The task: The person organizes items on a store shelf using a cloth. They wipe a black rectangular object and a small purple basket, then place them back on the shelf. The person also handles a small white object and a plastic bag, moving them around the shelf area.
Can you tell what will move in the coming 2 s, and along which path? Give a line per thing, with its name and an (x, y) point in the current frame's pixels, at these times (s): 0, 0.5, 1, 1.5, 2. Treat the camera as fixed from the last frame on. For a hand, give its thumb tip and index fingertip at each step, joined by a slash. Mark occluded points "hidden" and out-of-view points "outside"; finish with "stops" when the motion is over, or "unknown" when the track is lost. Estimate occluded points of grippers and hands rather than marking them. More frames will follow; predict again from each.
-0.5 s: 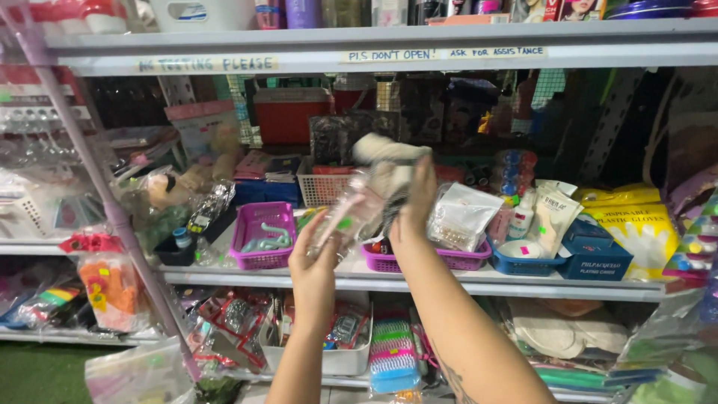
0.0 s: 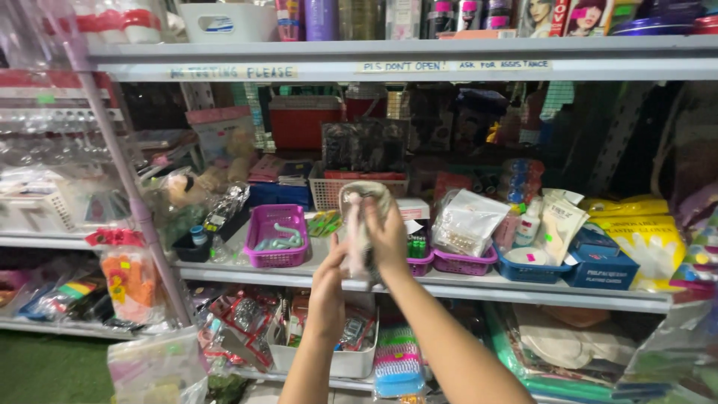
beige cleaning cloth: (370, 219) (367, 239) (359, 225) (360, 218) (323, 238)
clear packet with pink item: (355, 233) (354, 226) (346, 220) (305, 195) (279, 191)
left hand: (343, 270)/(352, 240) (339, 252)/(325, 230) (283, 231)/(269, 240) (305, 191)/(302, 194) (279, 192)/(272, 186)
right hand: (363, 203)/(362, 199) (348, 232)/(356, 215) (353, 228)/(356, 207) (354, 225)/(359, 205) (334, 259)/(319, 241)

